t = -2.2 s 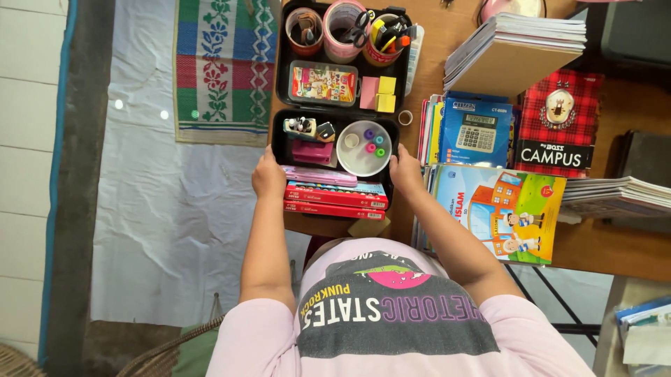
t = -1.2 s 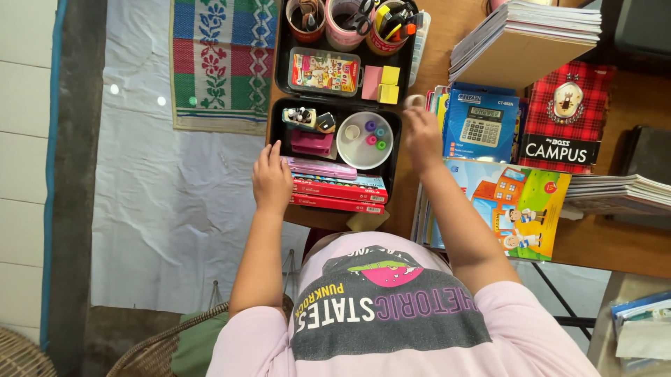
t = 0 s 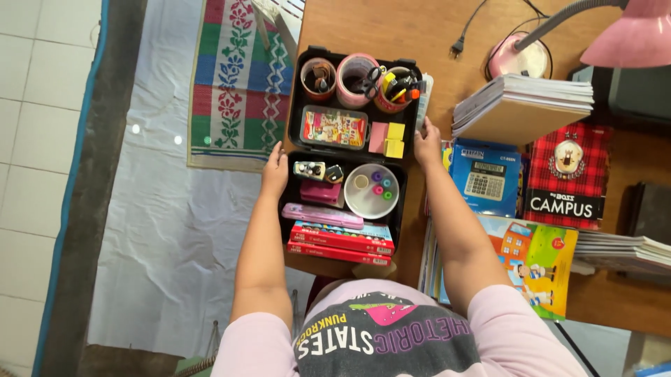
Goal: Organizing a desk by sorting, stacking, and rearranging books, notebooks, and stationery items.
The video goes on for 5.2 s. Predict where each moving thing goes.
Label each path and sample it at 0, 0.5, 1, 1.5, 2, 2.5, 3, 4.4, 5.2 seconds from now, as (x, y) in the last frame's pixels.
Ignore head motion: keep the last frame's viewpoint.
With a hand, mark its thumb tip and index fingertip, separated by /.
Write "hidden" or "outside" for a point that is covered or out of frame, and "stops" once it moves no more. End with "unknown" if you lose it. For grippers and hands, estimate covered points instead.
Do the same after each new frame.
small olive-yellow pad: (374, 271) (374, 271) (374, 271) (374, 271) (374, 271) (388, 268) (363, 265) (350, 278) (336, 275)
left hand: (285, 156)/(281, 141) (294, 125)/(292, 120) (293, 125)/(292, 121) (293, 124)/(290, 116) (330, 237)/(334, 236) (383, 284)/(388, 275) (372, 278)/(383, 268) (349, 291)/(356, 287) (338, 287)/(344, 279)
right hand: (416, 130)/(426, 114) (414, 130)/(426, 108) (409, 129)/(409, 111) (427, 131)/(426, 116) (412, 259)/(410, 252) (400, 278)/(398, 265) (441, 297)/(435, 285) (357, 267)/(348, 260) (368, 277)/(354, 269)

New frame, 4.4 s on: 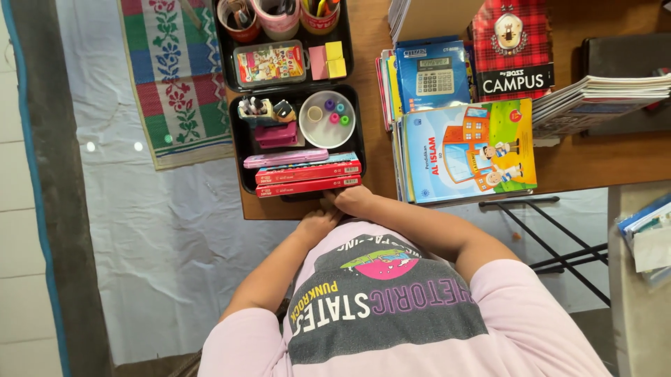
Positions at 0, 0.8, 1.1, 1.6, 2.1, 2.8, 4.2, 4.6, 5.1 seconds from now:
bundle of notebooks with brown cover: (434, 18) (434, 18) (434, 18) (434, 18) outside outside outside outside outside
left hand: (332, 220)/(338, 215) (320, 220)/(325, 211) (318, 224)/(319, 223) (399, 88)/(393, 50) (422, 28)/outside (417, 24)/outside (381, 16)/outside (380, 19)/outside (382, 24)/outside
right hand: (330, 190)/(319, 186) (344, 199)/(328, 194) (367, 206)/(355, 204) (455, 44)/(474, 26) (455, 18)/outside (453, 24)/(460, 5) (412, 11)/outside (405, 9)/outside outside

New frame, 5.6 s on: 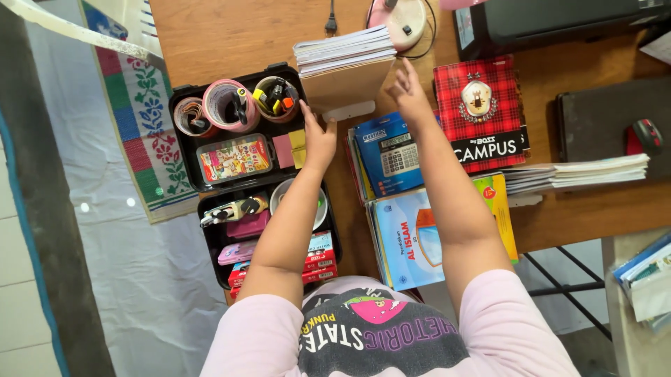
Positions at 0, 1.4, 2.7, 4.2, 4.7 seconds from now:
bundle of notebooks with brown cover: (345, 69) (456, 316) (456, 316) (369, 170) (368, 157)
gray metal bookend: (349, 110) (339, 51) stops
stack of textbooks with Al Islam cover: (442, 231) (442, 235) (420, 250) (399, 245) (399, 245)
left hand: (332, 117)/(299, 101) (394, 242)/(367, 237) (380, 255)/(358, 257) (357, 202)/(367, 151) (363, 153)/(373, 127)
right hand: (387, 83)/(405, 57) (492, 225)/(481, 222) (459, 243)/(455, 238) (377, 161)/(391, 145) (394, 137)/(390, 131)

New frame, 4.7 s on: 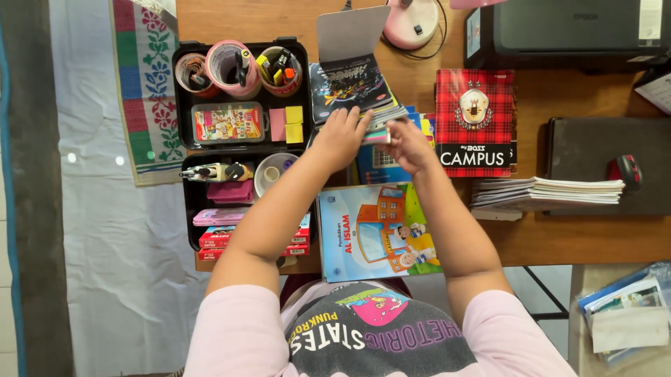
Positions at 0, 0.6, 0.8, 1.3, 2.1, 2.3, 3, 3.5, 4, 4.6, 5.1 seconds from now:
bundle of notebooks with brown cover: (354, 96) (364, 32) (353, 12) outside (359, 5) (357, 7) (355, 11) (352, 20) (353, 33) stops
gray metal bookend: (351, 34) (351, 34) (353, 88) (354, 85) (349, 88) (349, 88) (349, 94) stops
book stack topped with blue calculator box: (390, 154) (390, 154) (390, 154) (390, 154) (390, 154) (390, 154) (391, 147) (390, 147) (391, 148) (390, 148) (363, 149)
left hand: (358, 134)/(371, 108) (363, 76)/(372, 49) (358, 49)/(375, 24) (368, 53)/(395, 6) (354, 57)/outside (355, 57)/outside (354, 56)/outside (348, 44)/(368, 21) (341, 40)/(354, 13) stops
right hand: (391, 121)/(388, 116) (365, 79)/(392, 46) (366, 64)/(389, 41) (364, 57)/(386, 23) (375, 65)/(395, 28) (368, 63)/(386, 42) (415, 135)/(433, 121) (412, 139)/(440, 136) (413, 135)/(447, 137) (408, 132)/(442, 139) (383, 134)/(415, 141)

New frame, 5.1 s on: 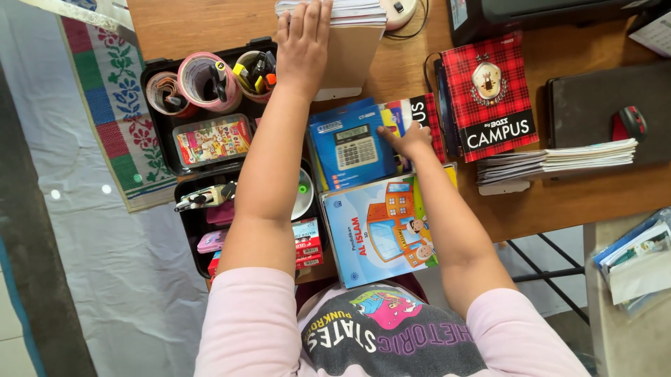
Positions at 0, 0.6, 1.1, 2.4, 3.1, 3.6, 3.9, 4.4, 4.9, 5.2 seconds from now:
book stack topped with blue calculator box: (360, 145) (356, 144) (363, 141) (356, 141) (356, 122) (355, 123) (350, 122) stops
left hand: (316, 37)/outside (323, 42)/outside (321, 44)/outside (323, 44)/outside (324, 42)/outside (327, 39)/outside (327, 40)/outside (331, 41)/outside (331, 45)/(311, 1) (328, 52)/outside
right hand: (378, 126)/(411, 128) (393, 113)/(408, 125) (400, 127)/(402, 124) (391, 124)/(394, 116) (408, 95)/(402, 104) (398, 102)/(400, 100) (397, 93)/(391, 101) (403, 95)/(406, 92) (362, 56)/(371, 29) (366, 64)/(385, 35)

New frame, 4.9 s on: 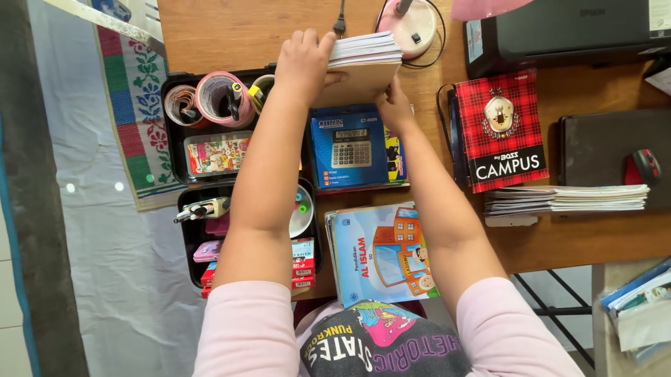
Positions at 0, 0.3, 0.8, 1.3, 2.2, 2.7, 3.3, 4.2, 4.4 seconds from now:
pink desk lamp: (408, 28) (408, 28) (408, 28) (408, 28) (409, 32) (411, 30) (437, 11) (439, 0) outside
left hand: (347, 76)/(330, 35) (343, 82)/(334, 21) (355, 110)/(341, 57) (393, 229)/(406, 208) (436, 179)/(435, 157) (444, 139)/(443, 119) (475, 24)/outside outside outside
right hand: (376, 88)/(386, 63) (380, 96)/(399, 69) (423, 179)/(423, 159) (443, 218)/(443, 205) (411, 77)/(399, 53) (411, 64)/(411, 40) (434, 49)/(436, 22) (442, 33)/(444, 3) (434, 34)/(436, 5)

